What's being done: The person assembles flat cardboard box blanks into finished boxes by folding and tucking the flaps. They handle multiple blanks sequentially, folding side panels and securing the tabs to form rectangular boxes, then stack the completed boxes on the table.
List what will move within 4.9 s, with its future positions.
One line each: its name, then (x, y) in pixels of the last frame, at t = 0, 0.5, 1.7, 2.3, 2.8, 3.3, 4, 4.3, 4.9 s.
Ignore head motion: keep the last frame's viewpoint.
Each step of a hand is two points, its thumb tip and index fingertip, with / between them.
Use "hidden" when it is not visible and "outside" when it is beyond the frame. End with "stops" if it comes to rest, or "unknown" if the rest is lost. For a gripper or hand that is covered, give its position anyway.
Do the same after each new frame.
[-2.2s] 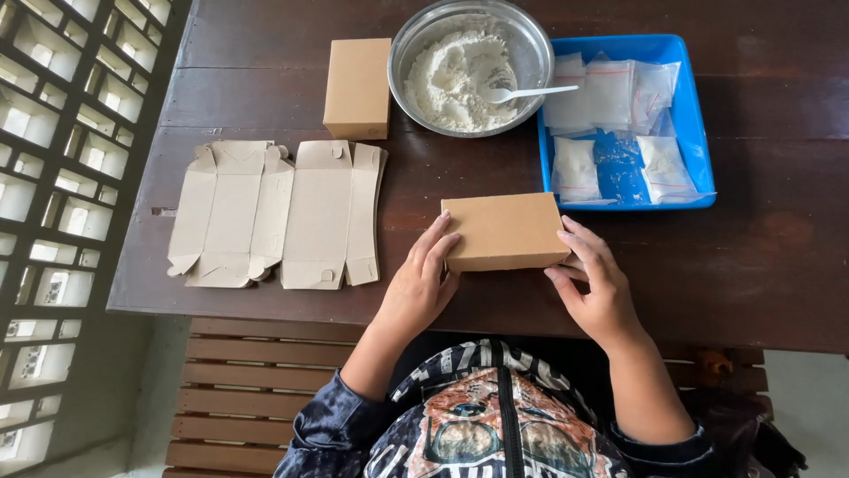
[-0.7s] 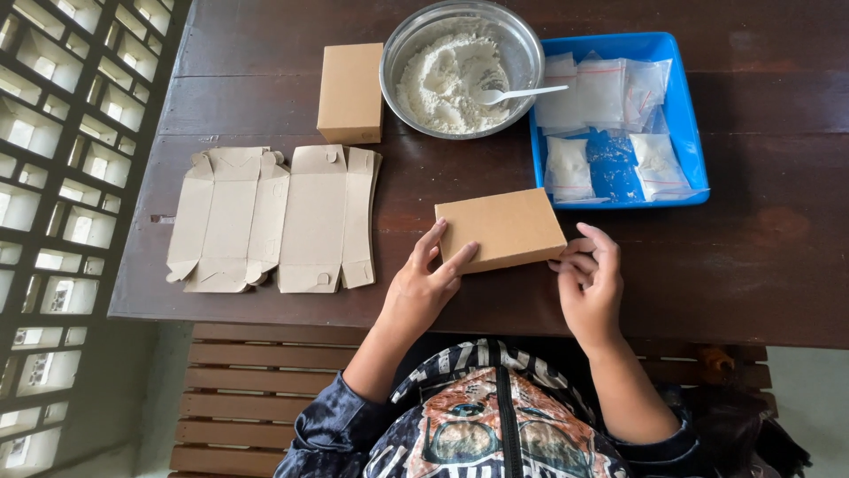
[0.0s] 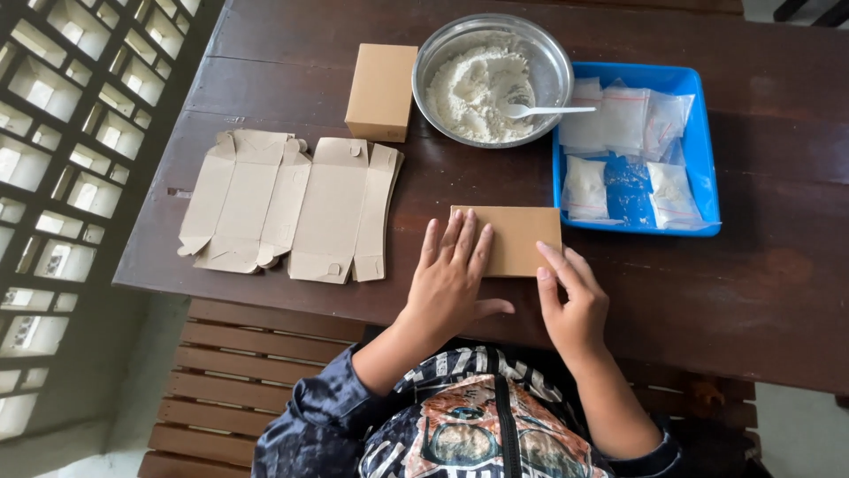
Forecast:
assembled brown cardboard box: (505, 242) (494, 241) (479, 235) (500, 260) (480, 256) (480, 257) (482, 248) (485, 250) (475, 228)
left hand: (516, 313)/(490, 226) (560, 318)/(569, 242) (463, 199)/(459, 180) (469, 249)/(460, 225) (459, 236)/(456, 189) (456, 330)/(448, 208) (479, 247)/(453, 191) (469, 235)/(458, 188) (465, 240)/(462, 186)
right hand: (543, 268)/(542, 244) (535, 276)/(559, 269) (444, 266)/(463, 213) (489, 224)/(502, 208) (509, 213)/(512, 212) (502, 224)/(503, 208) (493, 276)/(535, 183) (493, 251)/(517, 198) (546, 203)/(544, 182)

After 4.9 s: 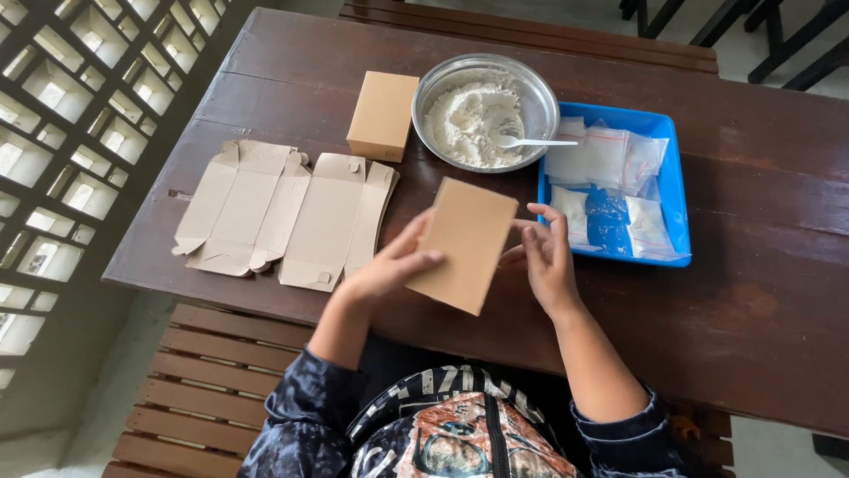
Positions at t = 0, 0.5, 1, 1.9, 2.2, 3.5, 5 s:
assembled brown cardboard box: (462, 246) (361, 92) (383, 94) stops
flat cardboard box blank: (287, 216) (287, 216) (287, 216) (280, 220) (311, 230) (459, 273) (499, 288)
left hand: (451, 255)/(451, 206) (339, 96)/(338, 92) (359, 95)/(357, 86) (249, 160)/(198, 162) (274, 178)/(214, 179) (407, 226)/(369, 200) (502, 311)/(514, 243)
right hand: (529, 227)/(529, 208) (500, 239)/(508, 215) (493, 242)/(498, 219) (483, 248)/(481, 241) (508, 239)/(503, 232) (546, 199)/(552, 181) (513, 263)/(513, 239)

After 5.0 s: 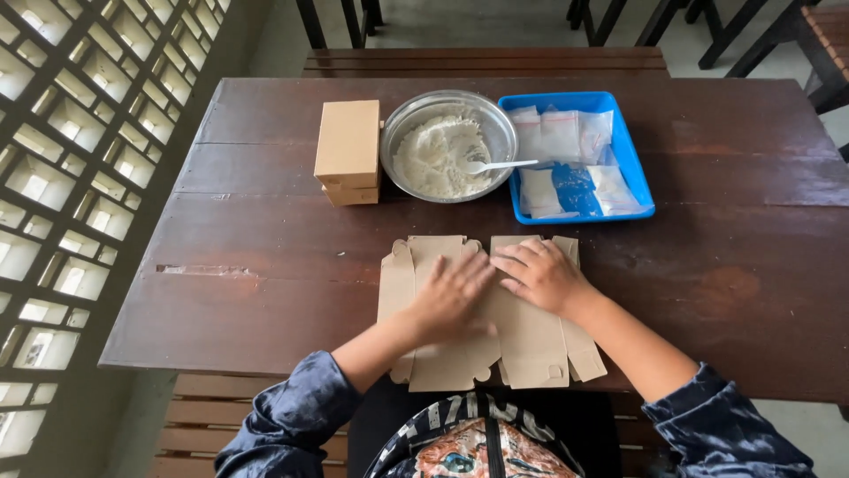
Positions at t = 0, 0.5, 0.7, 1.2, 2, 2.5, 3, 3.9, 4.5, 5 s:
left hand: (495, 333)/(495, 266) (486, 328)/(496, 278) (463, 299)/(457, 244) (480, 282)/(467, 238) (470, 266)/(473, 263) (475, 274)/(474, 270) (469, 285)/(477, 266) (484, 332)/(490, 274) (499, 340)/(506, 264) (479, 283)/(483, 260)
right hand: (498, 284)/(494, 261) (488, 318)/(489, 263) (500, 314)/(498, 269) (481, 292)/(479, 254) (486, 266)/(488, 261) (484, 266)/(488, 267) (491, 266)/(491, 271) (485, 318)/(495, 265) (500, 305)/(503, 275) (560, 258)/(570, 243)

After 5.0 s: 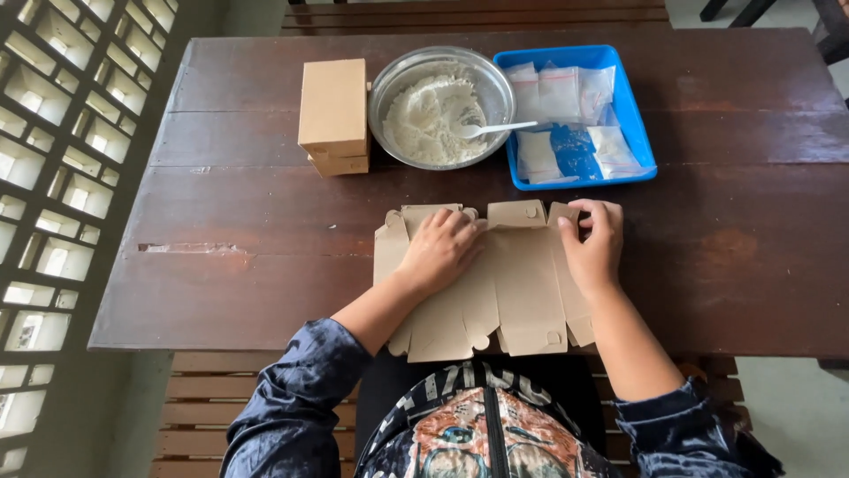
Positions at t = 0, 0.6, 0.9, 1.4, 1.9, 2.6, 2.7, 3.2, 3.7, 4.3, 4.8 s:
left hand: (480, 250)/(484, 225) (497, 231)/(496, 223) (499, 234)/(492, 229) (496, 236)/(491, 230) (497, 245)/(495, 232) (503, 247)/(495, 225) (502, 245)/(491, 225) (489, 239)/(476, 231) (474, 291)/(475, 245) (470, 253)/(471, 245) (467, 242)/(452, 237)
right hand: (563, 222)/(574, 205) (563, 221)/(562, 232) (551, 228)/(565, 223) (572, 224)/(573, 212) (571, 225)/(574, 209) (571, 234)/(560, 213) (561, 245)/(541, 225) (483, 274)/(488, 229) (463, 290)/(478, 225) (488, 285)/(511, 228) (455, 296)/(465, 229)

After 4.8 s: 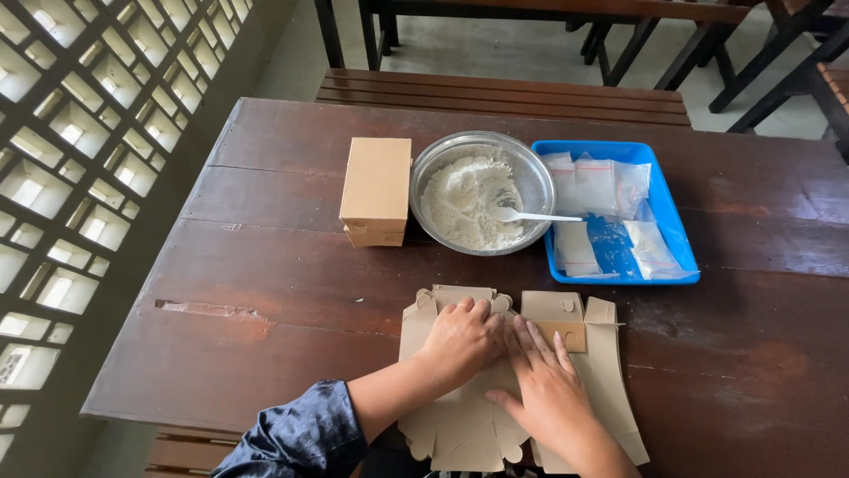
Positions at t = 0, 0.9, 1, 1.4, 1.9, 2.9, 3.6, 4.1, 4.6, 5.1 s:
flat cardboard box blank: (515, 392) (520, 391) (520, 391) (519, 393) (518, 390) (541, 391) stops
left hand: (504, 337)/(489, 330) (488, 372)/(476, 324) (484, 370)/(470, 330) (465, 371)/(458, 327) (450, 366)/(450, 325) (472, 347)/(463, 294) (471, 347)/(467, 291) (479, 352)/(463, 298) (469, 348)/(460, 297) (479, 358)/(453, 292)
right hand: (486, 394)/(506, 326) (465, 396)/(489, 326) (471, 398)/(497, 325) (469, 396)/(494, 327) (460, 408)/(474, 336) (451, 395)/(470, 322) (447, 398)/(472, 323) (463, 394)/(486, 329) (455, 397)/(476, 328) (485, 407)/(507, 341)

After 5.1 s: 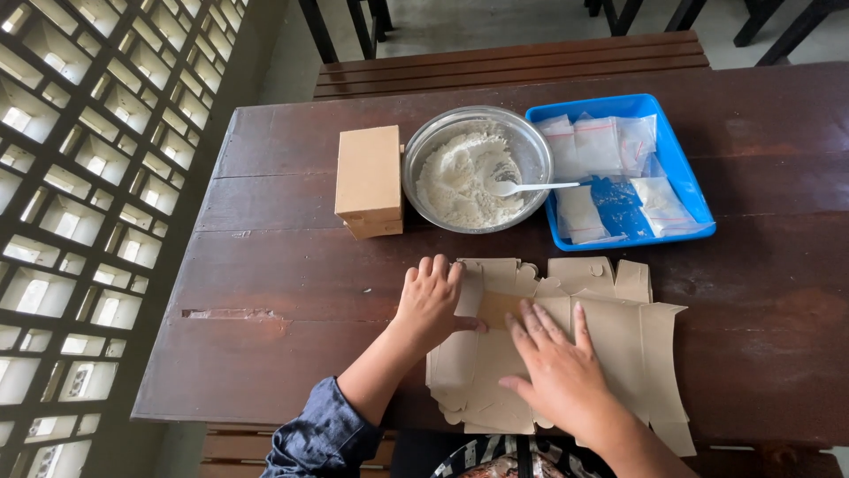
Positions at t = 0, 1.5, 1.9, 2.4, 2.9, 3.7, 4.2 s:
left hand: (486, 333)/(454, 272) (485, 309)/(470, 309) (429, 319)/(448, 294) (436, 285)/(438, 286) (442, 295)/(449, 272) (440, 293)/(449, 275) (450, 289)/(450, 281)
right hand: (494, 381)/(507, 314) (486, 363)/(507, 298) (453, 362)/(472, 290) (447, 367)/(459, 295) (453, 379)/(465, 303) (447, 364)/(437, 304) (479, 377)/(466, 309)

